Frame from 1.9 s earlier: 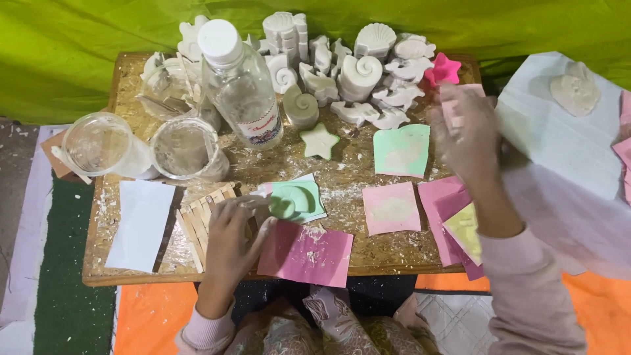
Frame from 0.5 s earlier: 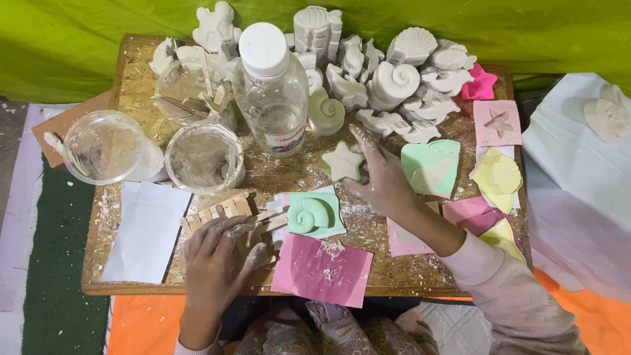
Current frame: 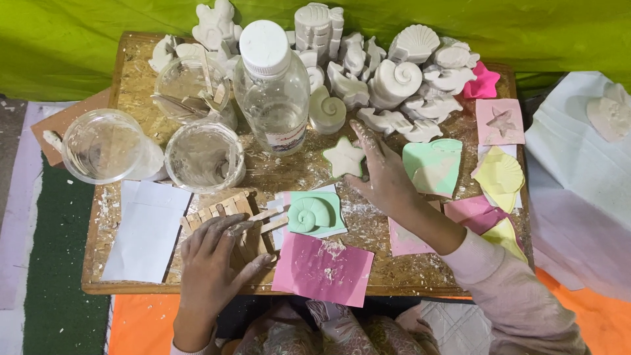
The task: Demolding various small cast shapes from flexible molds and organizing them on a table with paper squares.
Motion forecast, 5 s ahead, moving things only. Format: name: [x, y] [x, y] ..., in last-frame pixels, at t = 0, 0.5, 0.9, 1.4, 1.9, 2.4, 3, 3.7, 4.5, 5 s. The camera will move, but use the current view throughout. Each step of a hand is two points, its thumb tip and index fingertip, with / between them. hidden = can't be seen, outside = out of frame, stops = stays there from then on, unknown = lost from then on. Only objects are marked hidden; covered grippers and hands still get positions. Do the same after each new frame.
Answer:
woven popsicle-stick fan: [222, 215] [222, 215] [222, 215] [222, 215] [229, 234] [223, 244] [449, 210] [383, 269] [448, 213] [429, 230]
pink paper with plaster crumbs: [323, 269] [323, 269] [311, 264] [276, 283] [118, 262] [144, 232] [131, 248] stops
left hand: [266, 260]/[245, 223] [263, 255]/[247, 228] [250, 261]/[236, 238] [231, 341]/[251, 304] [104, 278]/[92, 253] [134, 248]/[101, 237] [289, 259]/[282, 237] [321, 244]/[317, 210] [321, 246]/[320, 208] [315, 273]/[306, 227]
right hand: [346, 176]/[355, 124] [338, 187]/[340, 158] [331, 321]/[327, 273] [315, 318]/[313, 309] [268, 257]/[247, 233] [264, 256]/[265, 242] [492, 275]/[501, 288] [458, 280]/[463, 282] [489, 281]/[507, 286] [494, 294]/[499, 295]

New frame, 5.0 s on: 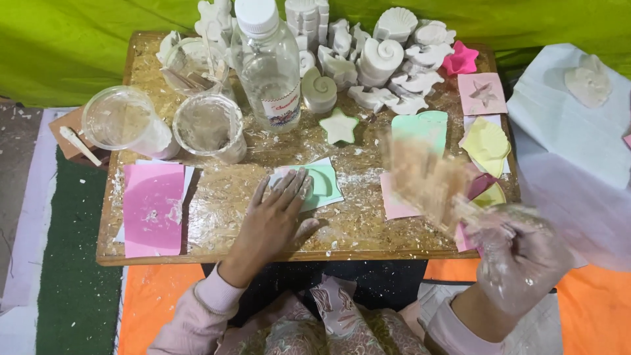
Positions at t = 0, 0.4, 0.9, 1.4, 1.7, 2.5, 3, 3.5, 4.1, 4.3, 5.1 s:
woven popsicle-stick fan: [426, 180] [391, 222] [381, 261] [377, 252] [431, 174] [405, 174] [447, 149] [545, 160] [565, 194] [512, 222] [319, 227]
left hand: [322, 228]/[312, 189] [323, 231]/[310, 182] [329, 239]/[323, 185] [291, 201]/[293, 190] [286, 200]/[274, 213] [268, 201]/[269, 207] [282, 198]/[271, 197] [303, 214]/[287, 194] [307, 217]/[289, 189] [309, 218]/[287, 196] [285, 214]/[286, 204]
right hand: [486, 218]/[490, 217] [467, 224]/[470, 234] [461, 254]/[452, 263] [463, 239]/[464, 243] [478, 213]/[482, 223] [449, 207]/[446, 207] [484, 213]/[492, 219] [564, 233]/[580, 236] [616, 266]/[581, 292] [598, 273]/[604, 279] [379, 245]/[379, 226]

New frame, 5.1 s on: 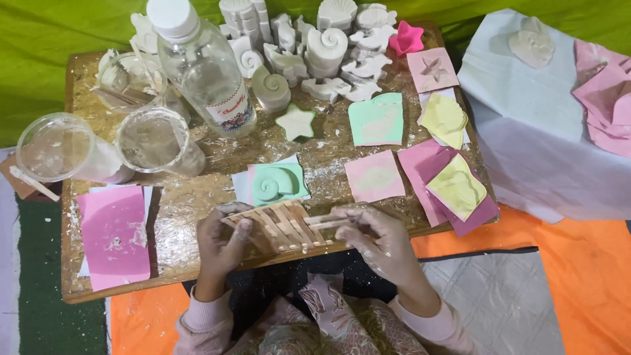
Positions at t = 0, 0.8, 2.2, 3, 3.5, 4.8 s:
woven popsicle-stick fan: [278, 227] [256, 214] [243, 213] [203, 255] [198, 243] [172, 244]
yellow square mold on magenta paper: [456, 187] [449, 182] [447, 180] [438, 189] [436, 189] [256, 247]
left hand: [246, 220]/[247, 209] [218, 217]/[216, 208] [203, 207]/[203, 200] [167, 242]/[146, 230] [181, 238]/[157, 223] [266, 208]/[240, 177]
right hand: [338, 233]/[337, 215] [448, 187]/[468, 178] [442, 188]/[464, 175] [440, 216]/[458, 189] [443, 209]/[458, 181] [309, 246]/[296, 225]

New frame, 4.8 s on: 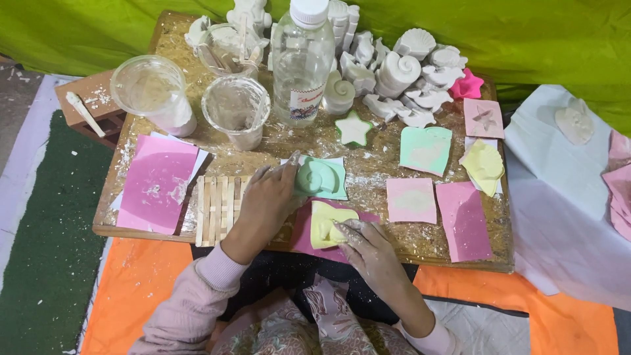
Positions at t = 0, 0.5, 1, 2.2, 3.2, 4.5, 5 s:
woven popsicle-stick fan: [219, 208] [219, 208] [239, 202] [452, 192] [396, 262] [511, 142] [548, 168]
yellow square mold on magenta paper: [332, 225] [327, 209] [332, 213] stops
left hand: [308, 199]/[295, 164] [289, 186]/[285, 173] [277, 226]/[255, 184] [287, 202]/[277, 194] [291, 188]/[276, 187] [278, 194]/[276, 187] [263, 193]/[268, 194]
right hand: [343, 245]/[337, 222] [337, 227]/[332, 212] [279, 210]/[279, 188] [490, 223]/[494, 224] [466, 232]/[468, 230] [538, 211]/[555, 220] [544, 233]/[576, 230]

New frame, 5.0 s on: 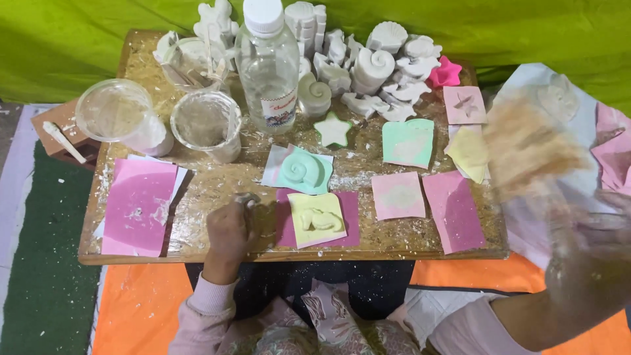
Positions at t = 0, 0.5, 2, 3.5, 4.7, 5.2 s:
woven popsicle-stick fan: [530, 148] [440, 255] [369, 252] [353, 224] [312, 192] [306, 191]
pink starfish mold: [464, 105] [464, 105] [464, 105] [464, 105] [517, 84] outside
left hand: [250, 202]/[255, 202] [254, 204]/[248, 198] [345, 254]/[350, 249] [316, 235]/[293, 195] [282, 212]/[282, 223] [280, 211]/[279, 229]
right hand: [535, 213]/[566, 207] [533, 263]/[541, 259] [437, 274]/[447, 266] [423, 228]/[434, 228] [540, 91]/[538, 90] outside

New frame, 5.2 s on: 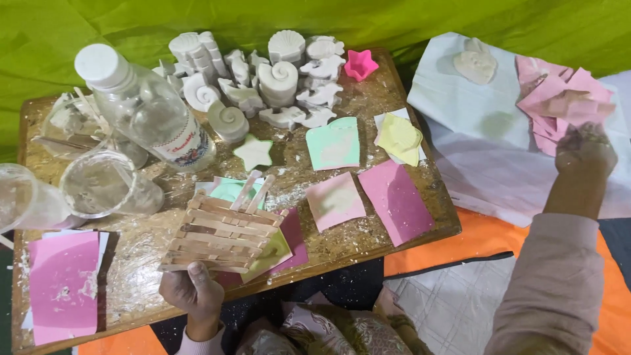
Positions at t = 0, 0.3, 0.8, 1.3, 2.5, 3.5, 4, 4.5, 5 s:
woven popsicle-stick fan: [222, 233] [219, 234] [222, 233] [199, 243] outside [59, 316] [254, 328] [266, 329] [302, 243]
pink starfish mold: [577, 103] [570, 111] [557, 118] [547, 132] hidden hidden hidden hidden hidden
plain pink paper rectangle: [395, 201] [395, 201] [395, 201] [381, 189] [235, 209] [25, 315] stops
left hand: [191, 265]/[201, 280] [190, 266]/[201, 281] [192, 267]/[203, 281] [171, 280]/[190, 277] outside [57, 349]/[80, 340] [115, 297]/[118, 284] [206, 256]/[198, 244] [223, 222]/[210, 196]
right hand: [601, 129]/[595, 126] [573, 163]/[578, 144] [551, 118]/[554, 110] [364, 201]/[371, 200] [254, 258]/[256, 252] [70, 297]/[73, 256] [290, 261]/[288, 250] [325, 278]/[328, 278] [348, 236]/[357, 240]

